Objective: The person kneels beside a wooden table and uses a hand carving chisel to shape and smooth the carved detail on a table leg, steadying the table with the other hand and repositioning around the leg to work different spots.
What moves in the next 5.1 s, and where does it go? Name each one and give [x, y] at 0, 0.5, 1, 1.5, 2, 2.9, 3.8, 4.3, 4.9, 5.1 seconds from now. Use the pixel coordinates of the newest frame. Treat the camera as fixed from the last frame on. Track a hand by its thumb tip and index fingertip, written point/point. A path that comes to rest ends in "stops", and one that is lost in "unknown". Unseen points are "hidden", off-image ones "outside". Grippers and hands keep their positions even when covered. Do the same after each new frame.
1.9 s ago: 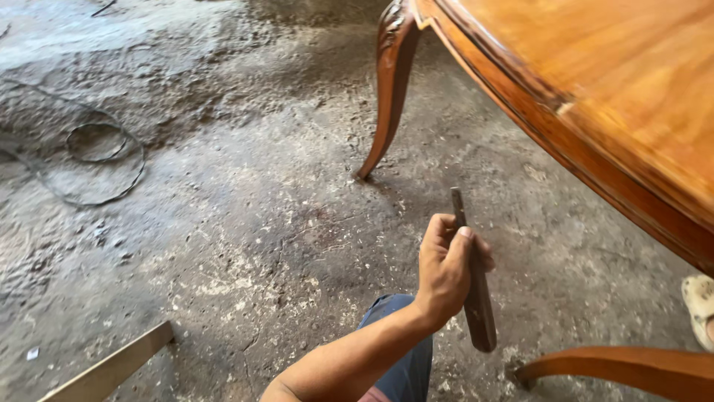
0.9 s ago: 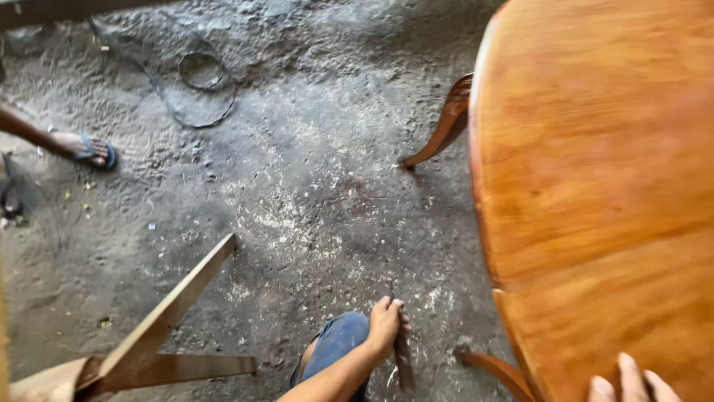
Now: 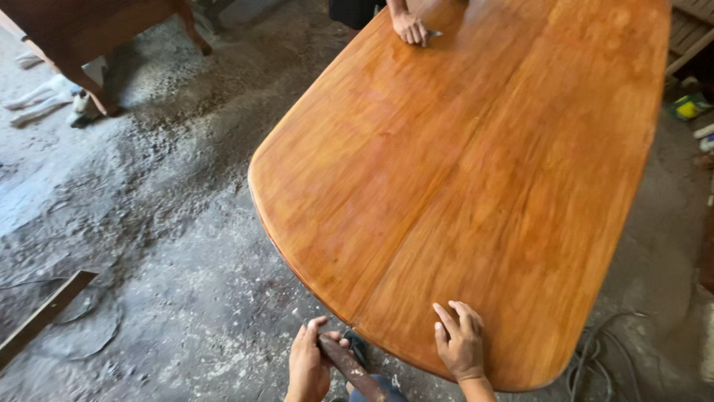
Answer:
wood-handled carving chisel: [338, 356] [242, 292] [218, 197] [266, 228] [259, 226] [228, 161] [237, 101] [208, 169] [204, 187] [240, 183]
left hand: [311, 323]/[324, 323] [216, 254]/[231, 255] [221, 176]/[223, 179] [271, 215]/[274, 206] [261, 226]/[271, 207] [241, 141]/[241, 150] [263, 100]/[253, 106] [237, 147]/[252, 153] [171, 139]/[189, 146] [245, 181]/[251, 184]
right hand: [439, 323]/[438, 304] [406, 256]/[411, 242] [289, 128]/[305, 110] [287, 128]/[304, 117] [294, 132]/[314, 130] [291, 140]/[305, 125] [301, 138]/[310, 139] [198, 161]/[204, 174] [187, 178]/[197, 193] [220, 177]/[233, 191]

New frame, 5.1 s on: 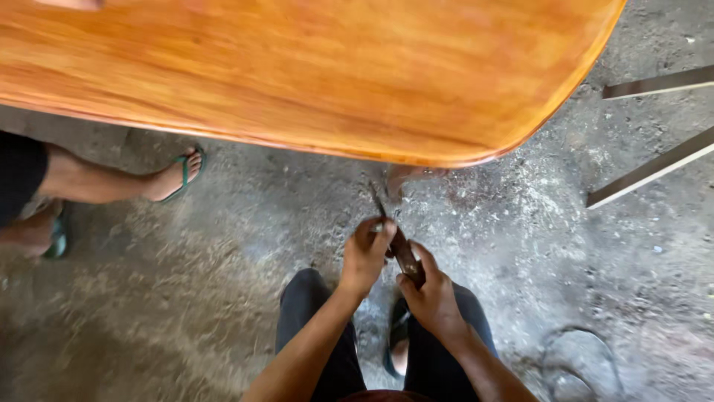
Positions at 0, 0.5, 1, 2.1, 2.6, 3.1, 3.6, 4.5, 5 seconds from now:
wood-handled carving chisel: [397, 240] [410, 220] [468, 208] [441, 221] stops
left hand: [391, 232]/[385, 228] [405, 205]/[406, 204] [472, 193]/[466, 189] [447, 183]/[442, 198] [453, 183]/[447, 199] [452, 185]/[447, 199] [451, 182]/[445, 197] stops
right hand: [403, 276]/[416, 242] [410, 254]/[425, 231] [469, 245]/[482, 220] [427, 246]/[443, 239] [432, 249]/[446, 246] [428, 249]/[444, 242] [427, 249]/[444, 242] [417, 248]/[433, 241] [423, 250]/[438, 244]

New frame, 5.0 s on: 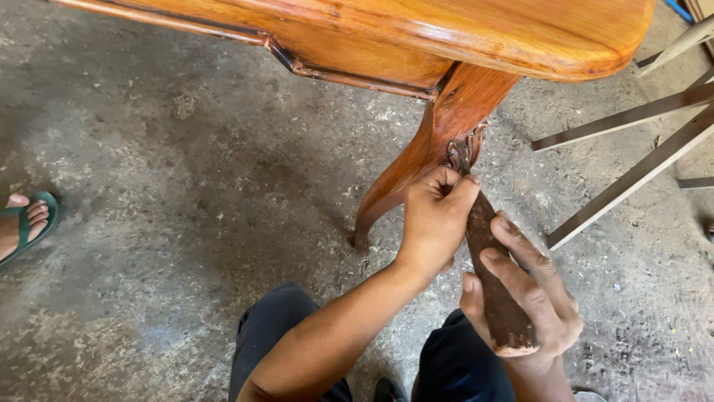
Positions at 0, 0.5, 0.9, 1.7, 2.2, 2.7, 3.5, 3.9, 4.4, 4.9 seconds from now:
wood-handled carving chisel: [482, 223] [491, 219] [497, 223] [547, 233] [540, 240] [450, 242] [447, 243] [450, 247] stops
left hand: [474, 175]/[471, 197] [480, 175]/[470, 202] [484, 182]/[474, 207] [500, 188]/[477, 179] [378, 115]/[381, 145] [446, 204]/[453, 216] [446, 197]/[452, 218] [448, 200]/[453, 220] stops
right hand: [467, 270]/[493, 255] [480, 268]/[507, 252] [490, 271]/[515, 259] [573, 290]/[585, 269] [566, 281]/[568, 265] [430, 316]/[459, 276] [446, 296]/[465, 252] [451, 299]/[466, 257] [469, 302]/[476, 256] [459, 303]/[472, 258]

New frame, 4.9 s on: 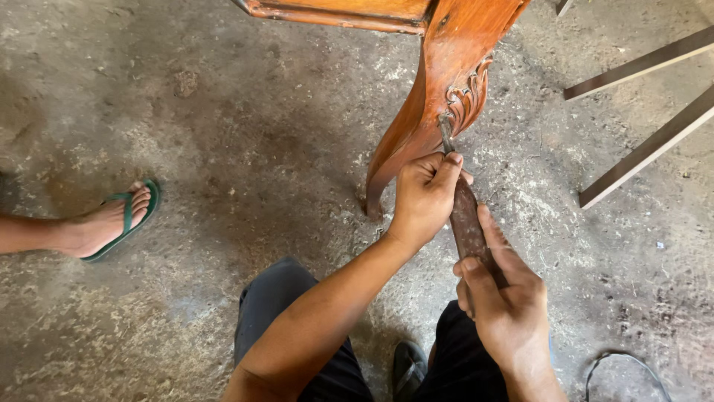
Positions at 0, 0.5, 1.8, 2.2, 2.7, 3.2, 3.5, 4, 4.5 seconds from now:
wood-handled carving chisel: [464, 208] [467, 205] [479, 198] [503, 194] [506, 193] [479, 209] [437, 208] [459, 209] [462, 202]
left hand: [457, 154]/[465, 180] [461, 152]/[468, 179] [467, 145]/[474, 170] [481, 145]/[488, 179] [485, 145]/[485, 181] [475, 153]/[465, 185] [445, 158]/[434, 181] [450, 160]/[438, 188] [457, 163]/[454, 177]
right hand: [468, 265]/[483, 217] [475, 262]/[487, 213] [483, 260]/[505, 211] [526, 256]/[538, 202] [529, 252]/[538, 201] [497, 266]/[497, 222] [436, 267]/[450, 222] [461, 263]/[483, 219] [466, 259]/[484, 219]

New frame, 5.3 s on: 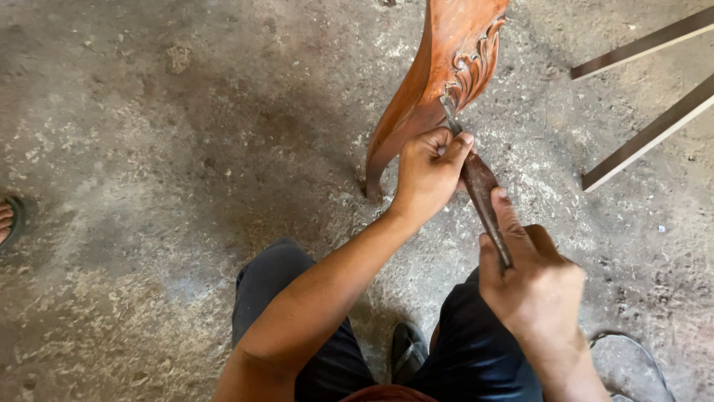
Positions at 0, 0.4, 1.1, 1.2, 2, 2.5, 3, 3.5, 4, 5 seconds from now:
wood-handled carving chisel: [477, 180] [476, 190] [547, 189] [539, 180] [501, 172] [502, 172] [452, 163] [422, 152] stops
left hand: [469, 134]/[462, 163] [468, 141]/[466, 166] [464, 122]/[395, 85] [458, 126]/[397, 51] [354, 143]/[336, 125] [435, 168]/[418, 173] [449, 130]/[449, 126] [432, 123]/[421, 122] [433, 124]/[423, 127] [434, 125]/[424, 130]
right hand: [487, 238]/[503, 191] [482, 246]/[500, 201] [542, 240]/[574, 204] [533, 233]/[558, 202] [502, 198]/[499, 182] [492, 207]/[517, 180] [457, 219]/[482, 178] [403, 196]/[421, 168] [409, 190]/[418, 158] [410, 196]/[420, 164]

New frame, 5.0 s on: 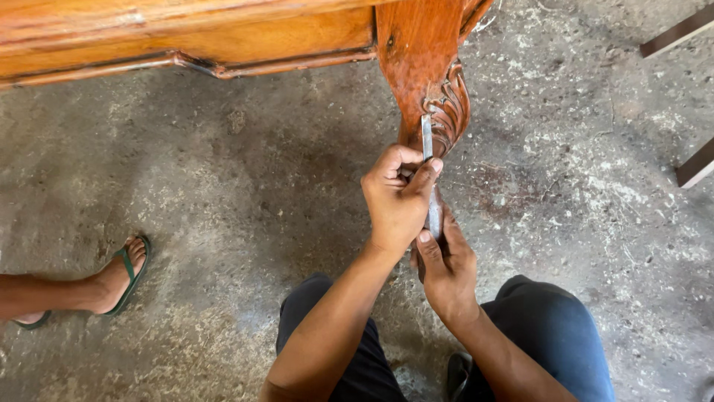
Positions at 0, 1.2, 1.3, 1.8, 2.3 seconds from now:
wood-handled carving chisel: [431, 188] [429, 184] [430, 184] [437, 189] [483, 186]
left hand: [436, 160]/[425, 166] [434, 159]/[425, 160] [435, 159]/[426, 161] [437, 161]/[425, 166] [426, 112]/[398, 116]
right hand: [423, 232]/[434, 196] [417, 227]/[434, 191] [417, 226]/[434, 190] [427, 229]/[457, 191] [455, 230]/[483, 211]

